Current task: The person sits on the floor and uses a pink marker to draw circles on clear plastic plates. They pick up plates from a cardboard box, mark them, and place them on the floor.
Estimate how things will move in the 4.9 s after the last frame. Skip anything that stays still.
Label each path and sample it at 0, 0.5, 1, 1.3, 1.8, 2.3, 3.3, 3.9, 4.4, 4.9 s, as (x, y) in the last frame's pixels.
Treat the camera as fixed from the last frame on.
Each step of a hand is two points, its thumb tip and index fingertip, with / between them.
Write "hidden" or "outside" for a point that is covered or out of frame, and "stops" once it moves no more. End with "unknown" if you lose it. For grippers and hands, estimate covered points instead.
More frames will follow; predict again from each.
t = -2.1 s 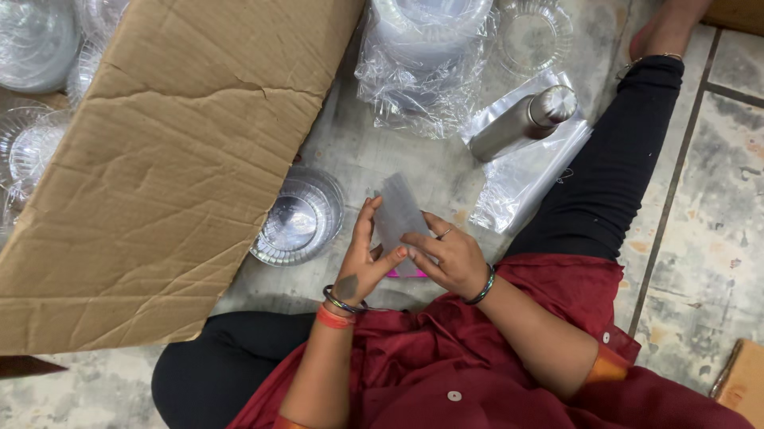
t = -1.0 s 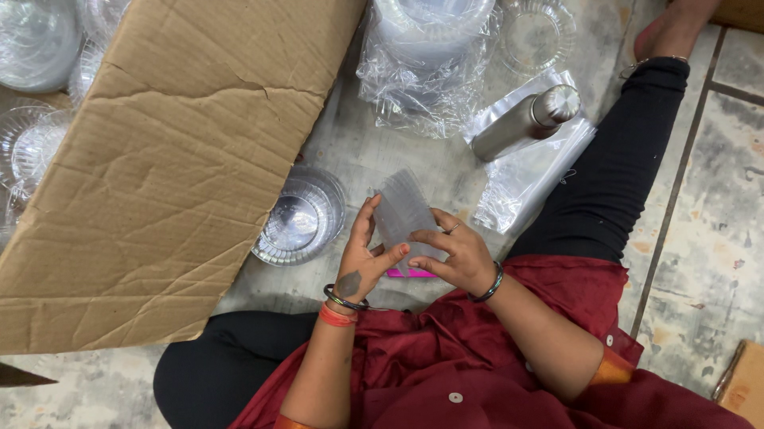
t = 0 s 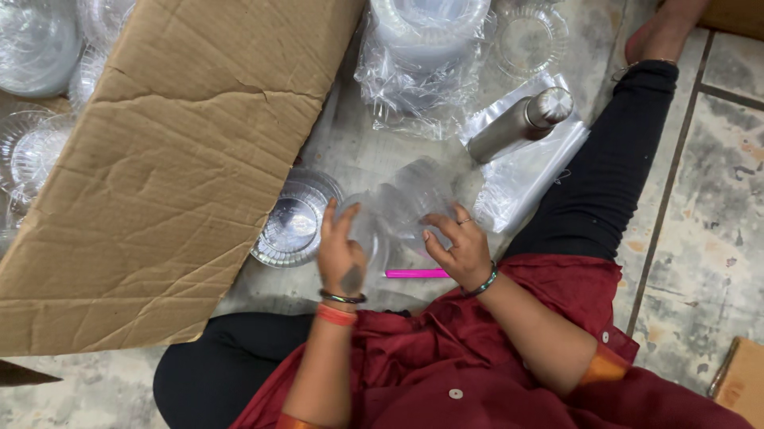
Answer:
stack of clear plastic plates: (418, 205) (387, 228) (417, 215) (403, 226) stops
stack of clear plastic plates: (294, 218) (294, 218) (294, 218) (294, 218) (294, 218) (294, 218) (297, 218) (384, 288) (329, 283) (349, 277)
a few clear plastic plates: (363, 236) (358, 214) (360, 194) (345, 196) (326, 191) (404, 224) (408, 244) hidden hidden hidden
left hand: (346, 245)/(354, 206) (347, 230)/(343, 212) (347, 215)/(342, 205) (344, 219)/(340, 211) (326, 214)/(328, 203) (382, 234)/(369, 212) (280, 220)/(268, 223) (348, 273)/(325, 260) (311, 245)/(295, 220) (360, 278)/(339, 229)
right hand: (428, 232)/(428, 220) (403, 263)/(400, 246) (405, 245)/(400, 235) (411, 241)/(410, 233) (412, 251)/(398, 242) (465, 204)/(437, 193) (431, 219)/(421, 211) (423, 233)/(412, 224) (352, 304)/(348, 258) (372, 311)/(369, 256)

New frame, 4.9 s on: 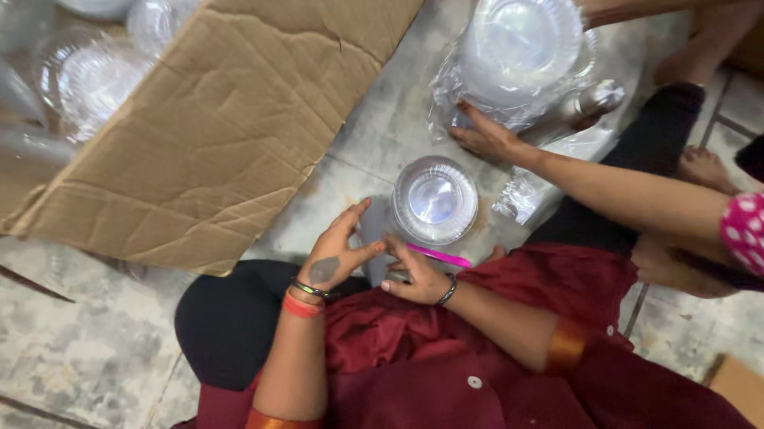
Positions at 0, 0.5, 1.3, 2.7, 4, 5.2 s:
stack of clear plastic plates: (376, 241) (372, 239) (368, 242) (352, 203) (333, 205) (333, 205)
left hand: (382, 246)/(367, 198) (376, 256)/(362, 206) (354, 243)/(356, 207) (328, 186)/(321, 156) (410, 207)/(374, 182) (417, 185)/(377, 156)
right hand: (384, 284)/(386, 232) (385, 285)/(382, 238) (395, 275)/(392, 239) (441, 218)/(439, 183) (455, 171)/(448, 158) (568, 153)/(575, 141)

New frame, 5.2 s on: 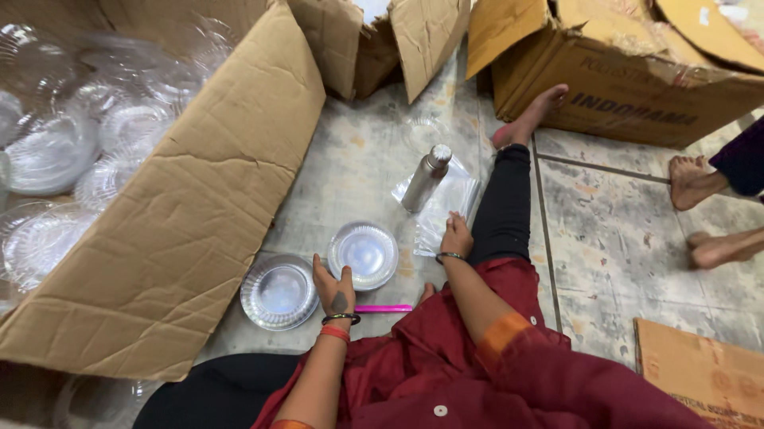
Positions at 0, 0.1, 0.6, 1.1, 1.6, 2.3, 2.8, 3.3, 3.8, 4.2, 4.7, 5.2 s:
clear plastic bag: (444, 214) (444, 214) (460, 213) (468, 216) (463, 234) (499, 233) (302, 270) (334, 284) (420, 293) (416, 284) (439, 292) (413, 286)
left hand: (349, 257)/(309, 244) (350, 255)/(311, 239) (403, 253)/(385, 231) (442, 231)/(434, 236) (443, 235)/(432, 244) (275, 266)/(279, 271) (279, 269)/(282, 267) (276, 268)/(283, 268) (404, 301)/(403, 300) (383, 292)/(378, 284) (390, 292)/(395, 290) (371, 277)/(374, 294)
right hand: (449, 200)/(450, 191) (461, 197)/(465, 188) (446, 214)/(457, 215) (432, 224)/(431, 203) (429, 204)/(429, 199) (540, 200)/(545, 204) (500, 273)/(501, 268) (504, 279)/(511, 271) (508, 236)/(469, 229) (437, 278)/(419, 253) (469, 259)/(448, 242) (442, 280)/(439, 275)

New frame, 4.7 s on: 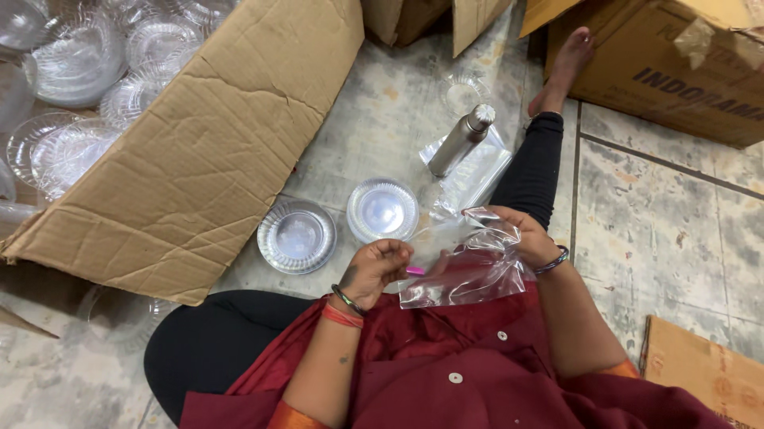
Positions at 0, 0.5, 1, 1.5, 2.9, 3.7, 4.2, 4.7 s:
stack of clear plastic plates: (383, 212) (383, 212) (383, 212) (383, 212) (365, 220) (367, 221) (368, 219) (344, 234)
clear plastic bag: (462, 259) (444, 250) (423, 256) (387, 255) (530, 119) stops
left hand: (406, 253)/(410, 252) (388, 235)/(389, 253) (402, 242)/(397, 243) (345, 232)/(336, 218) (348, 216)/(324, 206) (352, 223)/(325, 216) (356, 206)/(327, 198) (330, 224)/(310, 211)
right hand: (493, 231)/(472, 212) (465, 247)/(463, 242) (436, 251)/(429, 238) (420, 283)/(409, 277) (384, 210)/(413, 195) (401, 199)/(400, 188) (403, 193)/(399, 188) (421, 188)/(402, 186)

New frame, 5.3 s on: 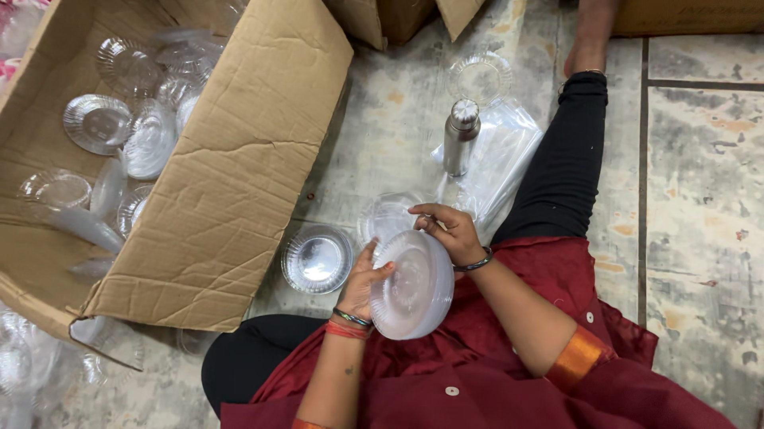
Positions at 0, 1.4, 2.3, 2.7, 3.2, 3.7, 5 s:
stack of clear plastic plates: (412, 285) (368, 220) (398, 218) (392, 263) (423, 270) (407, 279) (405, 286)
clear plastic bag: (412, 212) (378, 217) (446, 199) (426, 230) (410, 279) (379, 313) (378, 289)
left hand: (391, 266)/(380, 237) (359, 233)/(367, 229) (386, 219)/(376, 212) (371, 269)/(363, 248) (399, 280)/(380, 265) (388, 288)/(360, 267) (387, 296)/(370, 265)
right hand: (419, 222)/(412, 210) (398, 280)/(376, 274) (477, 200)/(471, 195) (453, 200)/(449, 199) (461, 279)/(443, 269) (442, 286)/(431, 264) (462, 274)/(444, 260)

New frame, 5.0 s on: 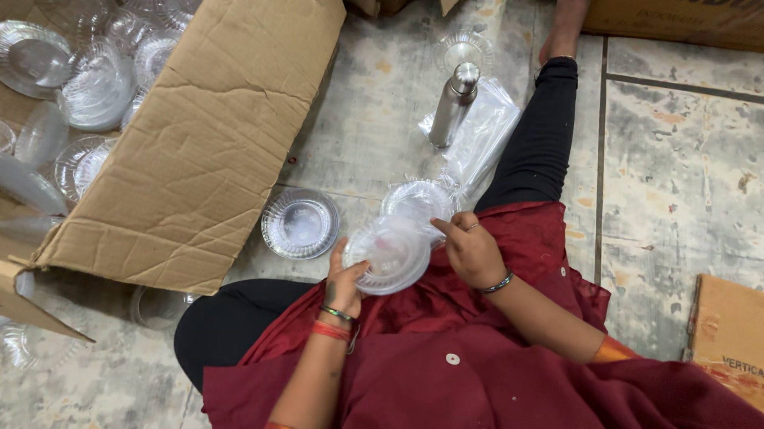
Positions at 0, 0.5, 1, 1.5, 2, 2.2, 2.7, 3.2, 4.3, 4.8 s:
stack of clear plastic plates: (387, 255) (422, 276) (406, 242) (407, 228) (421, 229) (409, 230) (393, 227) (378, 163) (392, 171) (392, 171)
clear plastic bag: (414, 217) (422, 220) (414, 211) (407, 226) (424, 224) (412, 225) (394, 227) (377, 173) (391, 183) (391, 183)
left hand: (369, 264)/(350, 235) (405, 258)/(405, 218) (383, 244)/(379, 220) (390, 226)/(370, 213) (402, 245)/(391, 242) (406, 232)/(393, 233) (408, 243)/(402, 239) (375, 220)/(370, 210) (328, 209)/(281, 180) unknown
right hand: (449, 237)/(433, 224) (446, 224)/(439, 223) (451, 219)/(443, 209) (422, 258)/(407, 256) (478, 176)/(473, 172) (452, 188)/(451, 183) (409, 249)/(402, 195) (395, 203)/(378, 175) (430, 229)/(433, 173) outside

